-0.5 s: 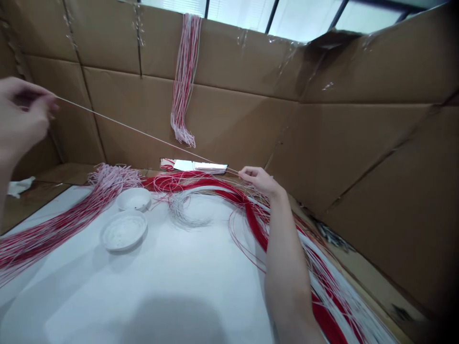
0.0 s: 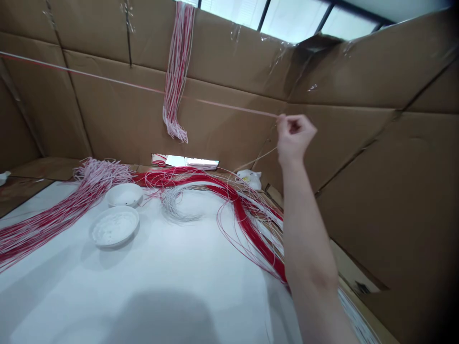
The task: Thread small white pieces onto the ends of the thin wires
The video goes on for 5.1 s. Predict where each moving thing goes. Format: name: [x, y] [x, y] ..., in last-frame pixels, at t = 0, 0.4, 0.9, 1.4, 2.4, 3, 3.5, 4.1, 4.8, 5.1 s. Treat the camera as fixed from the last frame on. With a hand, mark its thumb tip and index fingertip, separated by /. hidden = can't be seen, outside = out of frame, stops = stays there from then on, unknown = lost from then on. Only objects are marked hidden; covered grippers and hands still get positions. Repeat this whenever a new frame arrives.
thin red and white wire pair: [197, 100] [182, 138] [156, 201] [167, 228] [170, 232] [165, 246] [175, 227] stops

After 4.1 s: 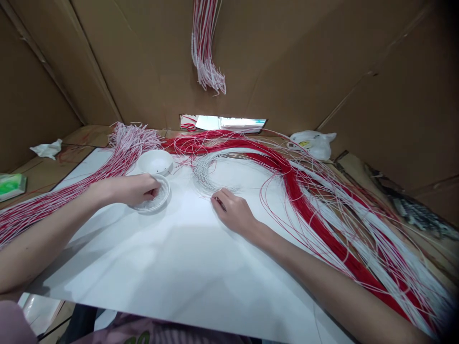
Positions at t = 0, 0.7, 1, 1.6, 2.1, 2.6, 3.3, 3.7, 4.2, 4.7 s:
left hand: [151, 195]/[150, 200] [161, 195]/[162, 201] [171, 219]/[179, 229] [161, 188]/[165, 192] [152, 197]/[149, 203] [166, 190]/[168, 198] [177, 215]/[181, 224] [168, 189]/[170, 194] [154, 197]/[152, 204] [150, 199]/[151, 204]

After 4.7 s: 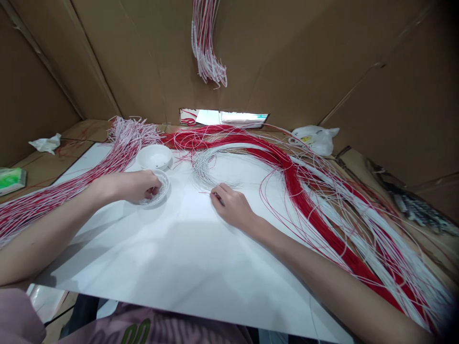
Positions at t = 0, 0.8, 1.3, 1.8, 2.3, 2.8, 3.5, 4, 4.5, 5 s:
left hand: [150, 194]/[150, 199] [152, 191]/[149, 197] [150, 189]/[149, 195] [165, 209]/[170, 221] [176, 215]/[176, 225] [150, 193]/[149, 198] [152, 189]/[149, 197] [164, 220]/[169, 232] [160, 191]/[164, 195] [151, 191]/[146, 198]

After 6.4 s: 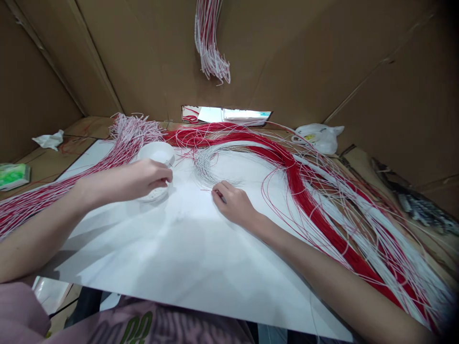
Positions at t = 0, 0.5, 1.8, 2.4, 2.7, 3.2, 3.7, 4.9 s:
left hand: [165, 184]/[164, 191] [152, 189]/[147, 194] [160, 183]/[165, 186] [154, 186]/[147, 193] unknown

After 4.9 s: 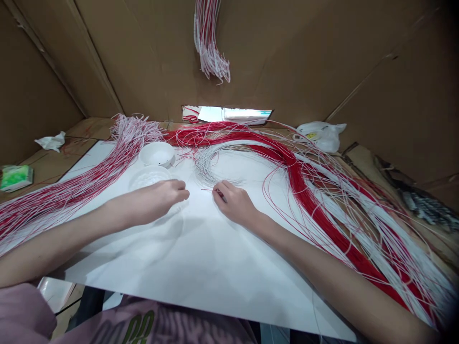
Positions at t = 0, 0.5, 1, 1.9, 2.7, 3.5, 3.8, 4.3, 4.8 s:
thin red and white wire pair: [210, 190] [210, 189] [213, 187] [210, 215] [211, 216] [208, 222] [207, 222] [207, 221] [217, 216]
left hand: [170, 197]/[176, 207] [172, 208]/[180, 213] [188, 209]/[195, 204] [204, 195]/[206, 201] [204, 216]/[205, 213] [197, 223]/[203, 220] [196, 225]/[203, 221] [194, 224]/[204, 220] [190, 217]/[199, 215]
right hand: [216, 191]/[214, 194] [216, 191]/[213, 193] [220, 190]/[215, 192] [216, 216]/[213, 219] [215, 217]/[213, 221] [212, 222]/[209, 225] [210, 224]/[208, 225] [211, 223]/[208, 225] [224, 216]/[226, 220]

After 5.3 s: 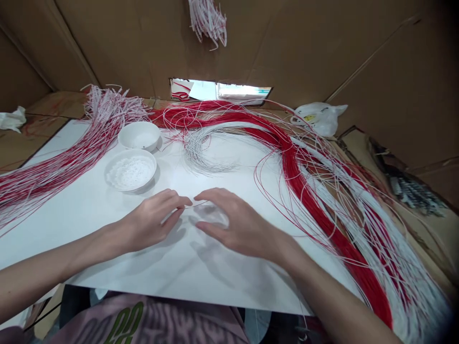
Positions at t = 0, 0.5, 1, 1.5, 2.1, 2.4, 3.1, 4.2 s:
thin red and white wire pair: [197, 203] [201, 208] [200, 206] [205, 222] [205, 224] [205, 225] [197, 220] [197, 218]
small white sleeve piece: hidden hidden [188, 204] [197, 216] [198, 218] [197, 220] [193, 221] [191, 217]
left hand: [181, 210]/[193, 207] [182, 206]/[190, 203] [182, 203]/[189, 206] [190, 217]/[191, 214] [191, 219]/[192, 216] [190, 222]/[194, 219] [188, 222]/[194, 221] [185, 218]/[192, 218]
right hand: [201, 223]/[196, 202] [204, 209]/[199, 211] [204, 206]/[203, 209] [204, 224]/[202, 227] [204, 226]/[202, 230] [203, 226]/[199, 231] [201, 222]/[194, 224] [198, 223]/[193, 217]

